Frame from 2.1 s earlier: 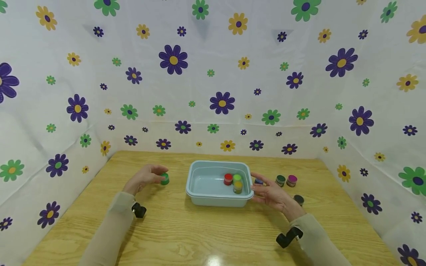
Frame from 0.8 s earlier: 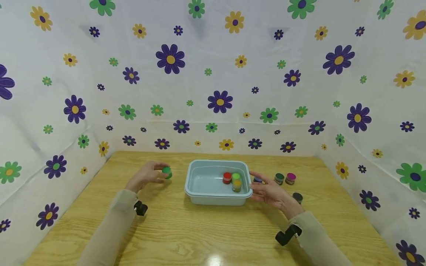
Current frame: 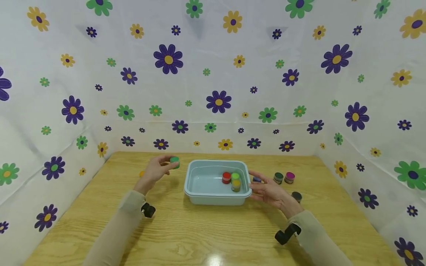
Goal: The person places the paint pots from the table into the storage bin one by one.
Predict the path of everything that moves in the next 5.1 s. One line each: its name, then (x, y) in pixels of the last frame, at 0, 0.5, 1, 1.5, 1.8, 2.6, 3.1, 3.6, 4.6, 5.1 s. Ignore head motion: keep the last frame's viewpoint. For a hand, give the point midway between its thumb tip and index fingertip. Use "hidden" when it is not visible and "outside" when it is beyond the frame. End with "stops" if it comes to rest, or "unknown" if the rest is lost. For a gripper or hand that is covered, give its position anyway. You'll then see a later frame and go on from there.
green paint pot: (174, 162) (188, 163) (198, 165) (207, 168) (212, 171) (219, 178) (223, 181) (223, 185) (225, 185) (227, 185)
left hand: (180, 159) (193, 161) (203, 164) (211, 166) (216, 169) (223, 177) (226, 179) stops

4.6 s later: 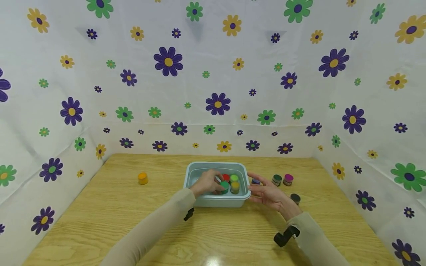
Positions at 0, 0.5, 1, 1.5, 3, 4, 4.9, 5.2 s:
left hand: (225, 184) (225, 184) (225, 181) (221, 173) (172, 166) (148, 168) (150, 175) (152, 170)

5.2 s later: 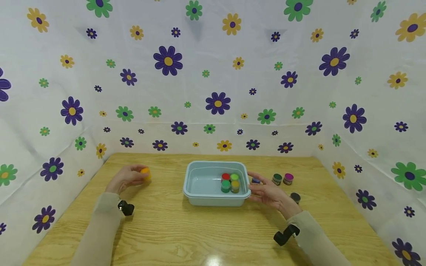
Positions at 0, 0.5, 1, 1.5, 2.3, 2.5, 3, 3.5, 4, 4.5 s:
orange paint pot: (146, 174) (153, 168) (161, 163) (170, 161) (190, 164) (194, 165) (205, 169) (211, 170) (215, 175) (213, 179)
left hand: (152, 170) (158, 165) (167, 161) (176, 159) (194, 161) (199, 163) (209, 168) (214, 169) (218, 174) (216, 178)

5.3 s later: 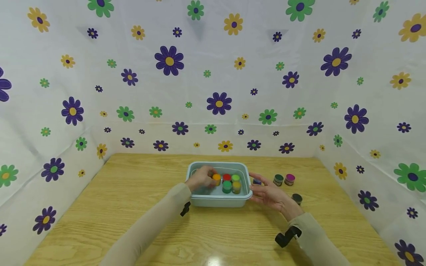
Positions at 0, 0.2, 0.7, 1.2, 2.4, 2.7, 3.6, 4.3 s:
left hand: (218, 177) (218, 177) (218, 176) (220, 171) (198, 169) (194, 172) (194, 176) (192, 176)
right hand: (250, 178) (250, 178) (250, 178) (251, 179) (257, 178) (262, 175) (258, 171) (254, 176)

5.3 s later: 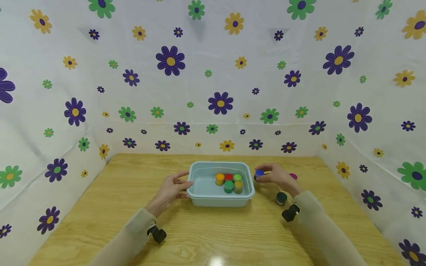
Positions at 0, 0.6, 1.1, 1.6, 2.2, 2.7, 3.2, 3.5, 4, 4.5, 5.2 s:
blue paint pot: (259, 175) (252, 170) (238, 175) (230, 178) (221, 182) (220, 183) (220, 186) stops
right hand: (256, 172) (249, 167) (236, 174) (228, 176) (220, 180) (219, 181) (219, 183) (219, 183) (220, 182) (227, 176) (248, 172)

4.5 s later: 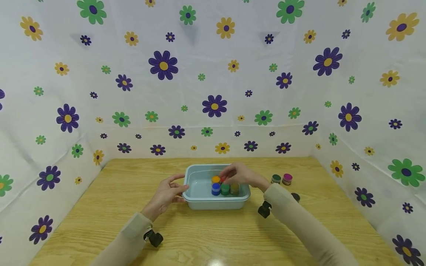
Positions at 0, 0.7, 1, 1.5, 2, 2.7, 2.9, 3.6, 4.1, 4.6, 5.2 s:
dark teal paint pot: (278, 198) (278, 198) (278, 198) (278, 198) (278, 198) (276, 199) (274, 198) (265, 188) (256, 179) (245, 174) (228, 174)
right hand: (223, 178) (243, 173) (253, 175) (266, 185) (272, 194) (273, 198) (273, 198) (263, 186) (254, 178) (242, 173) (227, 172)

